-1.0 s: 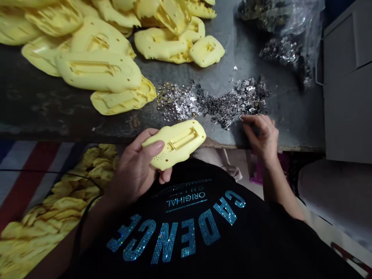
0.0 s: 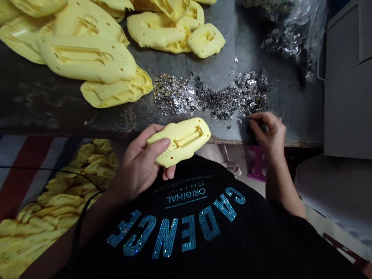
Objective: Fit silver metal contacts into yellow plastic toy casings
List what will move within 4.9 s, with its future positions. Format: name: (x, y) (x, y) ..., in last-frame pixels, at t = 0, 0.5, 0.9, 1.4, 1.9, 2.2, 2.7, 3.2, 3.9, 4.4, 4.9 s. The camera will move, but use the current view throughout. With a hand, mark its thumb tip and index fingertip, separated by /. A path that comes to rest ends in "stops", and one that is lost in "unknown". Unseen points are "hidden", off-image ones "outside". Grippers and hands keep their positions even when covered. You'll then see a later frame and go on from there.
yellow plastic toy casing: (180, 141) (181, 140) (182, 140) (175, 143) (171, 146) (172, 146) (170, 143) (169, 144) (172, 146) (183, 145) (206, 171)
small silver metal contact: hidden hidden (237, 122) (203, 127) (197, 126) (197, 127) (188, 127) (194, 126) (189, 129) hidden hidden
left hand: (174, 140)/(167, 137) (174, 139)/(168, 136) (178, 139)/(172, 136) (170, 144)/(166, 144) (168, 146)/(164, 147) (171, 147)/(166, 146) (165, 140)/(163, 142) (162, 140)/(163, 142) (169, 148)/(165, 146) (189, 167)/(178, 155) (205, 233)/(213, 141)
right hand: (251, 121)/(248, 120) (237, 122)/(237, 123) (241, 125)/(240, 124) (207, 132)/(204, 131) (207, 132)/(196, 133) (206, 133)/(194, 133) (210, 129)/(196, 127) (210, 133)/(190, 128) (209, 130)/(196, 125) (197, 139)/(197, 122) (215, 150)/(215, 129)

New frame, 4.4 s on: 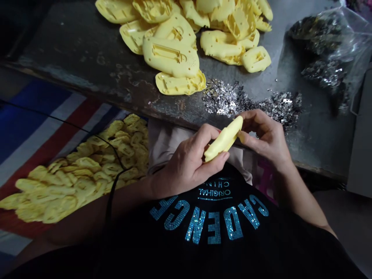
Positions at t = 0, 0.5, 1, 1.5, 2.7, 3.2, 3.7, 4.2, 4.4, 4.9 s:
yellow plastic toy casing: (224, 139) (240, 167) (240, 170) (211, 128) (200, 129) (211, 135) (219, 140) (217, 142) (215, 141) (215, 139)
small silver metal contact: hidden hidden hidden hidden hidden (260, 139) (256, 136) (235, 141) (233, 140) (230, 137)
left hand: (227, 158)/(221, 146) (231, 220)/(255, 141) (230, 214)/(252, 145) (213, 134)/(205, 120) (199, 154)/(198, 106) (204, 153)/(215, 115) (210, 155)/(220, 120) (218, 170)/(225, 121) (216, 170)/(221, 115) (219, 171)/(222, 113)
right hand: (236, 137)/(238, 123) (249, 151)/(254, 133) (250, 156)/(254, 136) (232, 146)/(237, 130) (238, 143)/(238, 138) (265, 141)/(264, 140) (258, 140)/(256, 136) (242, 146)/(237, 144) (239, 145)/(233, 143) (238, 144)/(230, 141)

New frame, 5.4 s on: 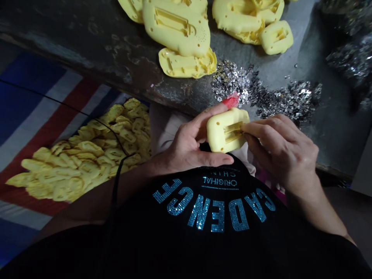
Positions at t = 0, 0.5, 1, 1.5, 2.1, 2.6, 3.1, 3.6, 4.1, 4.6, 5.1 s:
yellow plastic toy casing: (227, 130) (231, 132) (233, 136) (234, 135) (244, 127) (261, 155) (252, 145) (211, 133) (202, 124) (209, 125) (213, 124)
small silver metal contact: (240, 129) (241, 130) (243, 133) (246, 135) hidden hidden hidden (223, 134) (213, 125) (219, 127) (224, 127)
left hand: (233, 166)/(236, 104) (239, 172)/(247, 107) (237, 178)/(248, 110) (239, 175)/(252, 110) (239, 162)/(260, 118) (243, 190)/(269, 137) (232, 184)/(254, 127) (202, 155)/(205, 111) (181, 125)/(192, 101) (195, 133)/(198, 103) (204, 138)/(202, 104)
right hand: (250, 139)/(236, 132) (244, 137)/(246, 110) (246, 135)/(247, 110) (247, 139)/(246, 108) (245, 133)/(259, 101) (261, 161)/(288, 123) (246, 149)/(264, 114) (237, 132)/(238, 108) (248, 106)/(248, 105) (247, 100)/(248, 105) (250, 116)/(252, 121)

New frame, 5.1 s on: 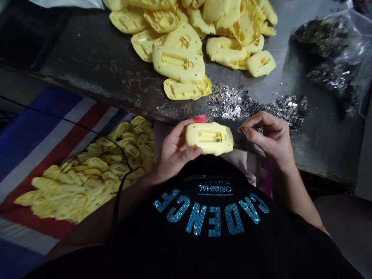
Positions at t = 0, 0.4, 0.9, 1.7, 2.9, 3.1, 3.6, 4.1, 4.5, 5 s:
yellow plastic toy casing: (209, 138) (214, 142) (217, 146) (218, 148) (220, 150) (218, 147) (225, 150) (240, 144) (245, 158) (220, 143)
small silver metal contact: (241, 129) (236, 138) (231, 144) (228, 145) (228, 147) (229, 143) hidden hidden hidden hidden
left hand: (201, 150)/(199, 121) (212, 168)/(208, 125) (217, 179)/(211, 132) (219, 179)/(214, 133) (223, 178)/(222, 136) (222, 177)/(217, 131) (230, 184)/(229, 139) (234, 186)/(243, 131) (236, 202)/(253, 141) (205, 177)/(207, 139)
right hand: (242, 129)/(244, 133) (237, 138)/(240, 142) (233, 144)/(240, 145) (226, 145)/(233, 145) (226, 148)/(234, 147) (230, 147)/(234, 142) (230, 147)/(233, 128) (244, 143)/(256, 122) (249, 157)/(269, 135) (223, 144)/(226, 117)

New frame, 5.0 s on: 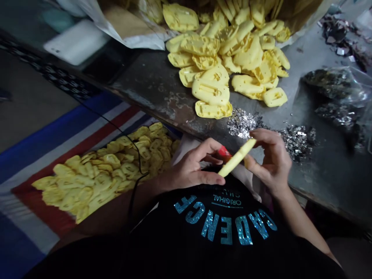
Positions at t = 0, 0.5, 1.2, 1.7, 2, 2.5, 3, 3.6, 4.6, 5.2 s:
yellow plastic toy casing: (210, 91) (213, 92) (221, 106) (246, 157) (229, 154) (233, 156) (237, 162) stops
small silver metal contact: hidden hidden hidden hidden hidden hidden hidden (274, 162) (256, 157) (252, 155)
left hand: (221, 186)/(227, 153) (155, 155)/(148, 147) (208, 112)/(202, 100) (237, 165)/(232, 142) (225, 155)/(218, 150) (228, 153)/(223, 150) (234, 156)/(227, 154) (237, 155)/(228, 153) stops
right hand: (238, 159)/(245, 137) (215, 106)/(220, 86) (232, 113)/(236, 98) (254, 157)/(250, 149) (265, 167)/(264, 162) (273, 154)/(271, 154) (287, 164)/(284, 160) (276, 164)/(278, 165) (259, 164)/(256, 160) (262, 165)/(256, 157)

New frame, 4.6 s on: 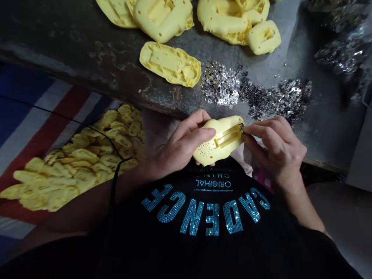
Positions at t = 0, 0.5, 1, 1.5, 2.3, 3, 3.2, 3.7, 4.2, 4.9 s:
yellow plastic toy casing: (219, 140) (217, 138) (224, 136) (239, 155) (209, 126) (192, 132) (191, 128) (189, 124) (191, 123) (198, 127)
left hand: (217, 131)/(211, 132) (217, 128)/(209, 129) (234, 150)/(220, 141) (233, 204)/(257, 135) (214, 110)/(209, 103) (190, 125)/(192, 105) (187, 122)/(192, 103) (185, 118)/(189, 99) (188, 119)/(191, 99) (196, 123)/(198, 102)
right hand: (245, 136)/(240, 132) (249, 137)/(240, 129) (235, 134)/(239, 120) (247, 143)/(257, 127) (234, 143)/(235, 117) (245, 113)/(241, 113) (234, 110)/(229, 108) (232, 113)/(230, 113) (236, 116)/(230, 114) (238, 139)/(236, 136)

